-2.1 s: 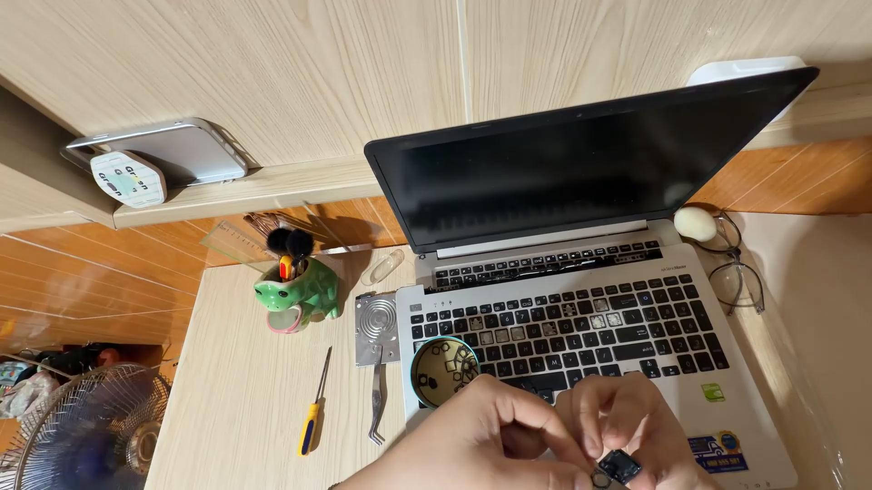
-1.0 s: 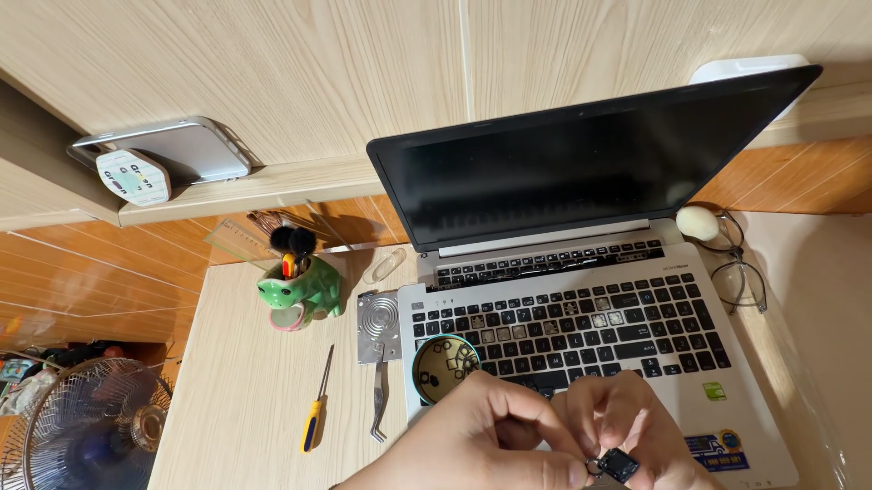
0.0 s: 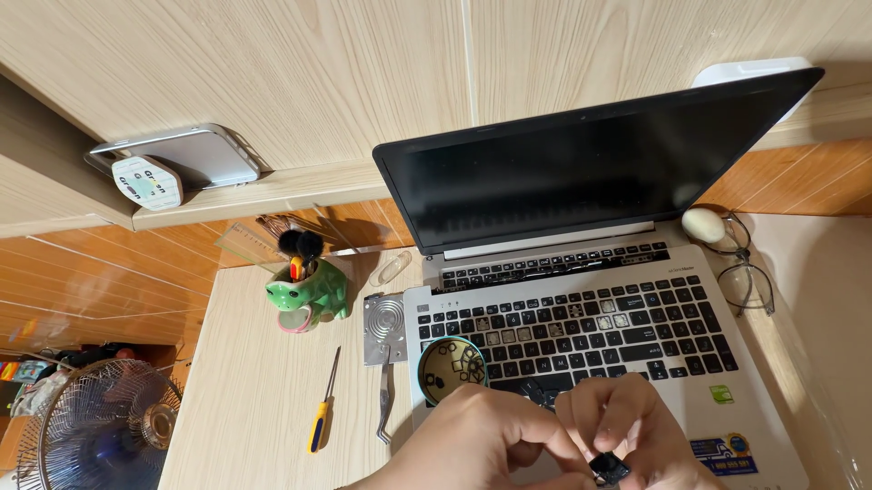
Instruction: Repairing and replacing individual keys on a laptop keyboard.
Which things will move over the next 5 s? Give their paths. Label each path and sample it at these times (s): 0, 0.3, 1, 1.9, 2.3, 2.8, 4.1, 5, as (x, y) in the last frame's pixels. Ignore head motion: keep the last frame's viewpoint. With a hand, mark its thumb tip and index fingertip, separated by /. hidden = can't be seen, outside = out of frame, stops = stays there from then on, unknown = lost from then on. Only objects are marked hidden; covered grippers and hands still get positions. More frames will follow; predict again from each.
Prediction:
black keycap: (609, 468) (604, 465) (594, 458) (582, 401) (579, 393) (581, 397) (581, 389) (595, 399)
left hand: (574, 484)/(572, 473) (571, 484)/(568, 466) (563, 477)/(554, 465) (554, 417)/(537, 400) (566, 405)/(570, 396) (568, 407)/(562, 408) (565, 391)/(567, 369) (554, 412)/(551, 394)
right hand: (635, 485)/(606, 444) (627, 477)/(601, 439) (613, 482)/(592, 439) (592, 410)/(589, 384) (594, 405)/(593, 378) (591, 414)/(594, 380) (579, 407)/(588, 366) (599, 424)/(607, 383)

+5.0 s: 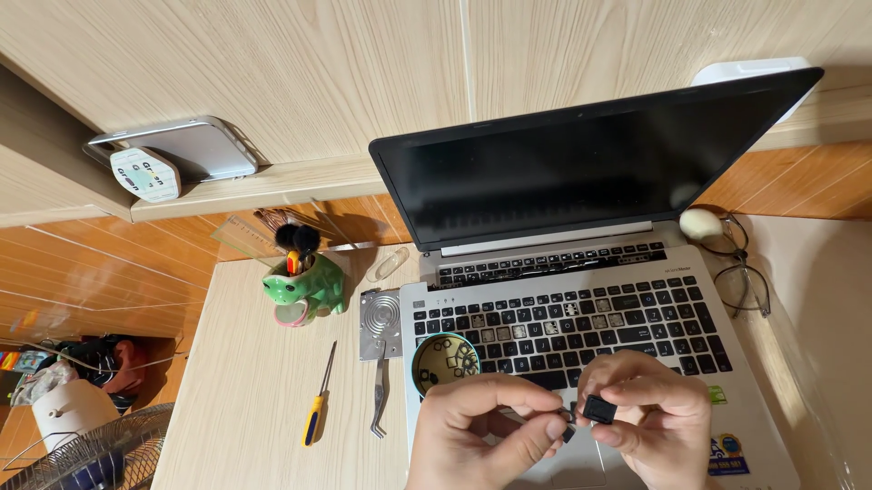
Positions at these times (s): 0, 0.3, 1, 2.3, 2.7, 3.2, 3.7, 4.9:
black keycap: (599, 410) (594, 407) (587, 406) (582, 399) (588, 390) (574, 406) (564, 428) (569, 448)
left hand: (557, 423)/(554, 405) (561, 418)/(559, 397) (562, 415)/(547, 408) (572, 415)/(569, 394) (554, 410)/(563, 396) (551, 433)/(552, 419) (551, 433)/(549, 434) (556, 454)/(544, 454)
right hand: (604, 436)/(612, 394) (592, 432)/(606, 393) (578, 427)/(599, 386) (572, 418)/(594, 379) (586, 409)/(600, 368) (573, 435)/(584, 391) (569, 467)/(573, 414) (578, 474)/(569, 429)

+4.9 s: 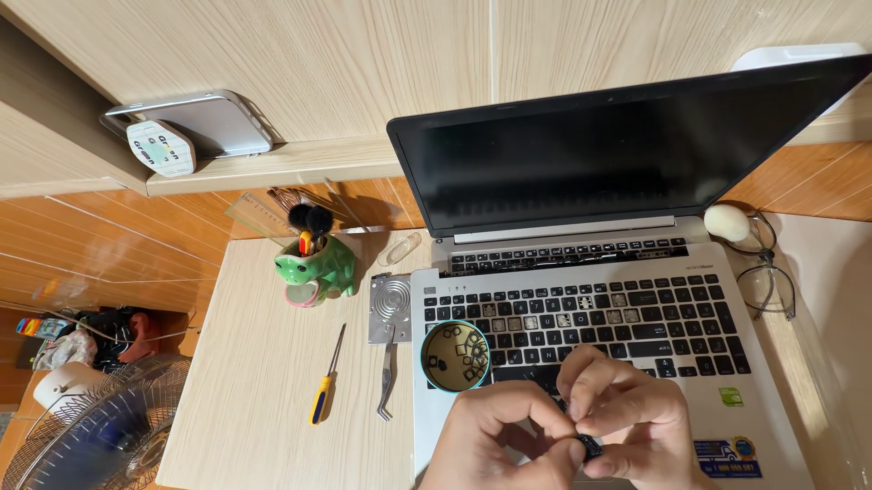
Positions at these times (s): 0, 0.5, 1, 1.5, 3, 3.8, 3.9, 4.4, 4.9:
black keycap: (587, 446) (597, 434) (600, 421) (598, 416) (614, 432) (632, 405) (635, 404) (606, 399) (604, 396)
left hand: (573, 452)/(561, 451) (583, 431)/(583, 436) (589, 435)/(591, 427) (587, 427)/(581, 414) (601, 439)/(599, 424) (605, 417)/(617, 409) (617, 424)/(624, 407) (600, 410)/(580, 412) (522, 393)/(478, 317)
right hand: (594, 473)/(588, 427) (604, 445)/(628, 440) (606, 424)/(627, 430) (608, 430)/(618, 423) (606, 444)/(629, 437) (641, 419)/(653, 414) (644, 416)/(649, 413) (617, 417)/(628, 404) (617, 408)/(633, 414)

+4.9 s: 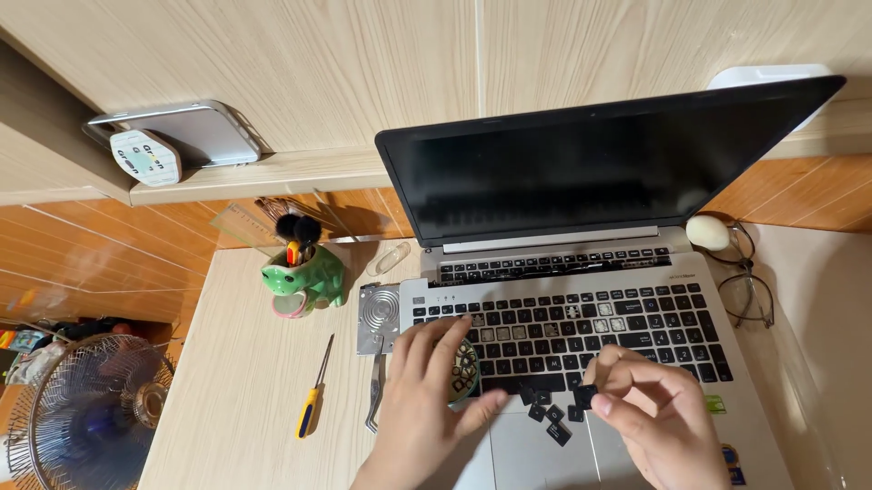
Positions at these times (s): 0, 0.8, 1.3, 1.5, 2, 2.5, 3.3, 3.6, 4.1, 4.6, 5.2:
black keycap: (586, 396) (565, 411) (611, 467) (564, 483) outside (488, 330) (493, 332) (496, 335) (494, 337) stops
round teal tin of key clips: (450, 370) (289, 370) (284, 377) (273, 381) stops
left hand: (505, 395)/(461, 320) (318, 375)/(266, 332) (317, 375)/(262, 341) (438, 446)/(435, 419) outside/(530, 475) (482, 328)/(485, 323) (485, 328)/(485, 332) (472, 336)/(475, 335) (470, 340)/(477, 331) (475, 369)/(484, 336) (454, 369)/(484, 335)
right hand: (599, 407)/(614, 413) (575, 420)/(575, 432) (603, 458)/(610, 482) (575, 483)/outside outside/(539, 480) (555, 414)/(541, 407) (532, 362)/(519, 347) (522, 359)/(518, 349) (518, 365)/(518, 353) (513, 382)/(514, 367) (525, 363)/(504, 343)

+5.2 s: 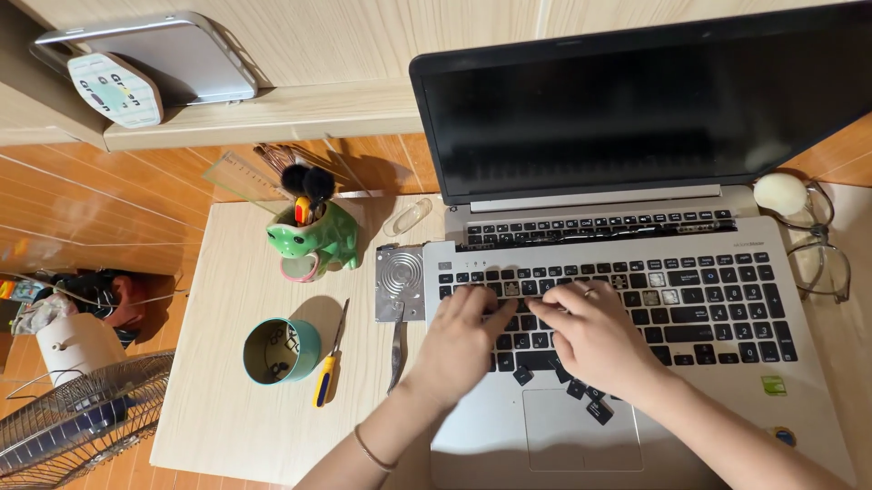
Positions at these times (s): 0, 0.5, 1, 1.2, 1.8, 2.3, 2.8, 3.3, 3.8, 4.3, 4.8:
left hand: (481, 335)/(515, 299) (472, 333)/(505, 306) (376, 384)/(395, 346) (370, 382)/(384, 360) (400, 401)/(412, 375) (414, 398)/(425, 382) (398, 403)/(412, 383) (395, 408)/(411, 386) stops
right hand: (557, 330)/(534, 308) (569, 318)/(526, 306) (543, 325)/(520, 302) (539, 309)/(530, 299) (529, 305)/(528, 295) (572, 321)/(533, 308) (547, 299)/(526, 296) (528, 307)/(531, 292) (534, 299)/(531, 293) (530, 306)/(533, 296) (553, 336)/(558, 319)

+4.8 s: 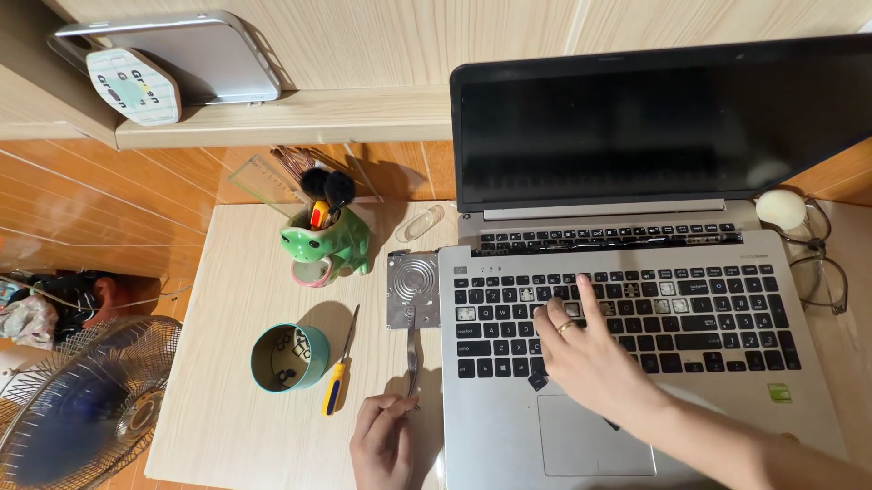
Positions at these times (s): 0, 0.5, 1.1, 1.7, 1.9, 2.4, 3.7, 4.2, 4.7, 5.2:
black keycap: (535, 312) (538, 311) (534, 312) (532, 307) (536, 308) (535, 306) (554, 313) stops
angled metal tweezers: (411, 362) (411, 362) (411, 362) (411, 362) (411, 362) (413, 350) (499, 324) (512, 314) stops
left hand: (398, 426)/(411, 403) (399, 423)/(412, 401) (397, 423)/(410, 401) (398, 422)/(410, 401) (390, 408)/(400, 390) (415, 360)/(400, 343) (511, 330)/(505, 324) (529, 315)/(522, 311) stops
right hand: (562, 353)/(567, 336) (540, 314)/(539, 308) (551, 340)/(541, 315) (552, 327)/(534, 310) (575, 324)/(543, 315) (558, 339)/(535, 300) (564, 330)/(551, 317) stops

